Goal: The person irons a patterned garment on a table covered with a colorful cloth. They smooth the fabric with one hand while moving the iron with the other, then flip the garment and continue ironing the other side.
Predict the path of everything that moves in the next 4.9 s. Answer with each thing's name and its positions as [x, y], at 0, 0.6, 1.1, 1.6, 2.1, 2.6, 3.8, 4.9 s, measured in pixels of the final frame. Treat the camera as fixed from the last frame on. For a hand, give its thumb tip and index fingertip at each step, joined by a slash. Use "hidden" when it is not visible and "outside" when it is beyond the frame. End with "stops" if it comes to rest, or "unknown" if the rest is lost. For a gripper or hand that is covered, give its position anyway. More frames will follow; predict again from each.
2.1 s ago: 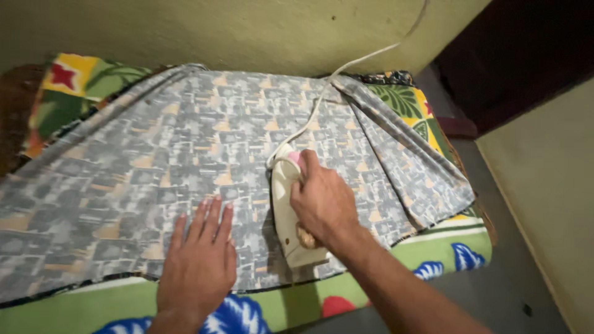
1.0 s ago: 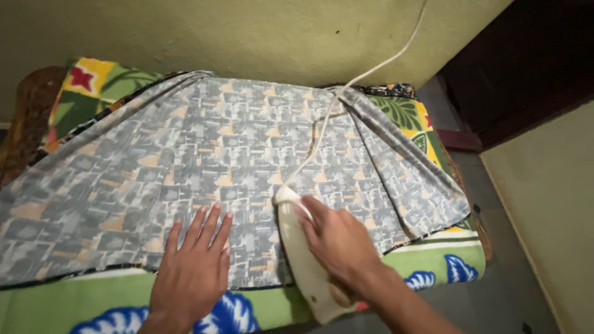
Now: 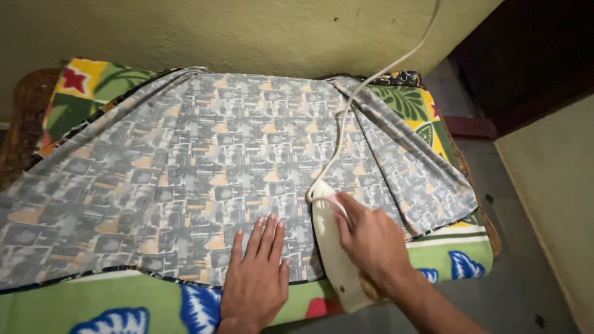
white and pink corded iron: [342, 246] [384, 262] [386, 258] [382, 272] [358, 264] [346, 264] [334, 259] [377, 268]
right hand: [337, 215]/[339, 194] [378, 232]/[377, 212] [385, 236]/[382, 209] [381, 249]/[377, 222] [355, 233]/[354, 212] [341, 234]/[342, 214] [329, 230]/[332, 208] [371, 236]/[375, 211]

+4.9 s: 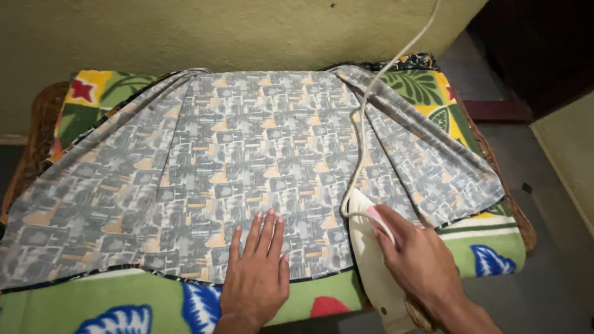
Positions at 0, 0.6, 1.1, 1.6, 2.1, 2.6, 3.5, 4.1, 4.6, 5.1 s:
white and pink corded iron: [381, 262] [366, 227] [350, 171] [343, 186] [329, 160] [329, 117] [347, 123] [326, 118] [315, 86] [345, 140]
left hand: [285, 257]/[278, 218] [289, 254]/[279, 218] [284, 164]/[274, 135] [281, 167]/[272, 137] [281, 168]/[274, 137] [281, 163]/[275, 132] [328, 88]/[341, 92] [280, 150]/[271, 122] [280, 134]/[268, 106] [271, 140]/[265, 112]
right hand: [374, 228]/[379, 201] [361, 194]/[360, 176] [343, 139]/[345, 127] [337, 154]/[336, 146] [320, 131]/[324, 117] [317, 80]/[321, 81] [343, 97]/[340, 73] [327, 105]/[345, 111] [311, 58]/[317, 41] [347, 132]/[347, 107]

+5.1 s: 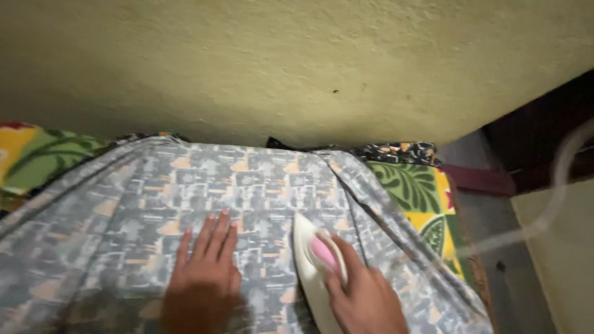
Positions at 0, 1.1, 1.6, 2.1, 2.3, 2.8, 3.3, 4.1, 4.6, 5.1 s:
white and pink corded iron: [325, 280] [311, 262] [252, 204] [188, 255] [172, 216] [161, 241] outside [89, 318] outside outside
left hand: [233, 262]/[231, 223] [232, 201]/[227, 165] [167, 199]/[158, 162] [129, 214]/[129, 173] [115, 217]/[128, 173] [108, 277]/[117, 221] [66, 319]/[73, 263] [32, 329]/[37, 274] outside outside
right hand: [329, 273]/[333, 231] [307, 237]/[312, 207] [249, 149]/[261, 152] [184, 221]/[204, 191] [164, 164]/[185, 166] [150, 188]/[177, 178] [113, 326]/[148, 272] [71, 262]/[121, 240] outside outside

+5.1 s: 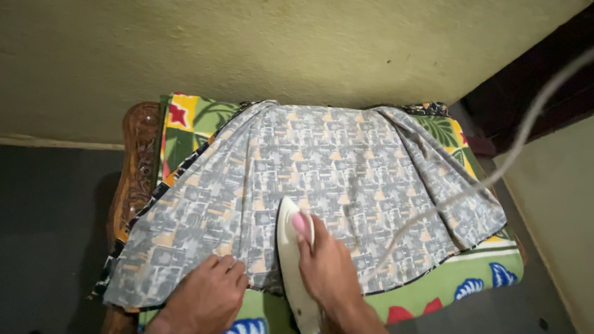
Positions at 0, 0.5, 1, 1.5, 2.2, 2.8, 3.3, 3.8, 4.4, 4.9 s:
white and pink corded iron: [303, 264] [318, 251] [360, 285] [362, 220] [393, 273] [395, 218] [425, 268] [417, 219] [454, 258] [462, 261]
left hand: [236, 299]/[232, 288] [277, 234]/[285, 200] [318, 227]/[311, 193] [316, 226]/[309, 195] [341, 230]/[336, 198] [346, 232]/[338, 197] [346, 234]/[338, 199] [344, 232]/[336, 201] [340, 245]/[335, 209] [330, 258]/[322, 237]
right hand: [302, 234]/[311, 212] [321, 223]/[330, 201] [362, 267]/[370, 236] [362, 191]/[368, 177] [394, 262]/[397, 231] [395, 190]/[396, 177] [424, 248]/[425, 228] [418, 194]/[415, 179] [447, 233]/[442, 218] [458, 247]/[443, 223]

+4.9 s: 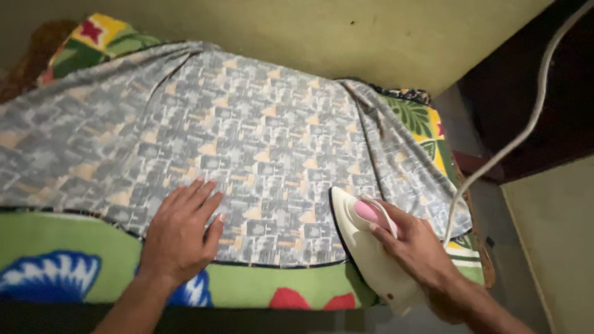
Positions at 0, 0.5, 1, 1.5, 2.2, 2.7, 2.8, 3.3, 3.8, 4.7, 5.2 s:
white and pink corded iron: [376, 247] [364, 262] [382, 264] [334, 265] [370, 262] [306, 286] [279, 279] [207, 271] [150, 257] [171, 275] [294, 284]
left hand: [219, 218]/[219, 196] [215, 233]/[213, 203] [209, 238]/[215, 197] [196, 234]/[201, 193] [188, 233]/[196, 194] [128, 229]/[143, 189] [112, 222]/[121, 186] [90, 219]/[101, 179] [80, 215]/[90, 175] [56, 217]/[57, 179] [160, 229]/[153, 189]
right hand: [371, 227]/[366, 203] [372, 272]/[339, 240] [381, 282]/[347, 251] [312, 283]/[302, 253] [360, 277]/[344, 257] [282, 296]/[277, 259] [247, 292]/[247, 257] [172, 279]/[182, 239] [105, 255]/[124, 220] [117, 273]/[138, 249] [262, 290]/[258, 257]

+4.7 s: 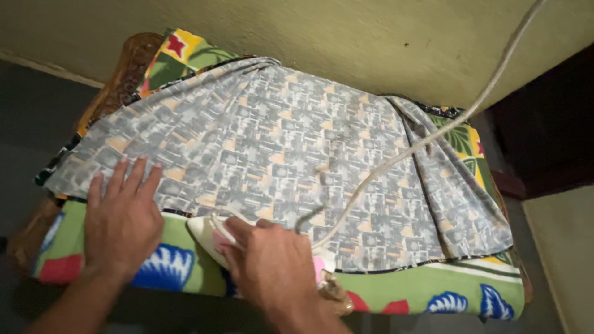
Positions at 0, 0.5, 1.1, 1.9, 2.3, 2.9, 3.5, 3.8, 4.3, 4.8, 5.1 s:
white and pink corded iron: [259, 253] [356, 271] [436, 271] [410, 223] [417, 236] [402, 178] [397, 207] [376, 208] [370, 143] [372, 148] [391, 197]
left hand: [153, 197]/[154, 165] [239, 215]/[234, 180] [299, 238]/[301, 201] [294, 238]/[299, 203] [303, 232]/[303, 201] [363, 181]/[358, 154] [337, 187]/[335, 158] [324, 183]/[321, 152] [325, 149]/[322, 120] [321, 142]/[320, 115] [340, 158]/[334, 132]
right hand: [220, 246]/[231, 229] [329, 274]/[324, 246] [421, 256]/[421, 230] [413, 184]/[415, 193] [418, 205]/[420, 200] [405, 140]/[407, 153] [398, 167]/[402, 174] [374, 184]/[376, 171] [374, 106]/[379, 116] [373, 110]/[379, 119] [392, 167]/[399, 164]

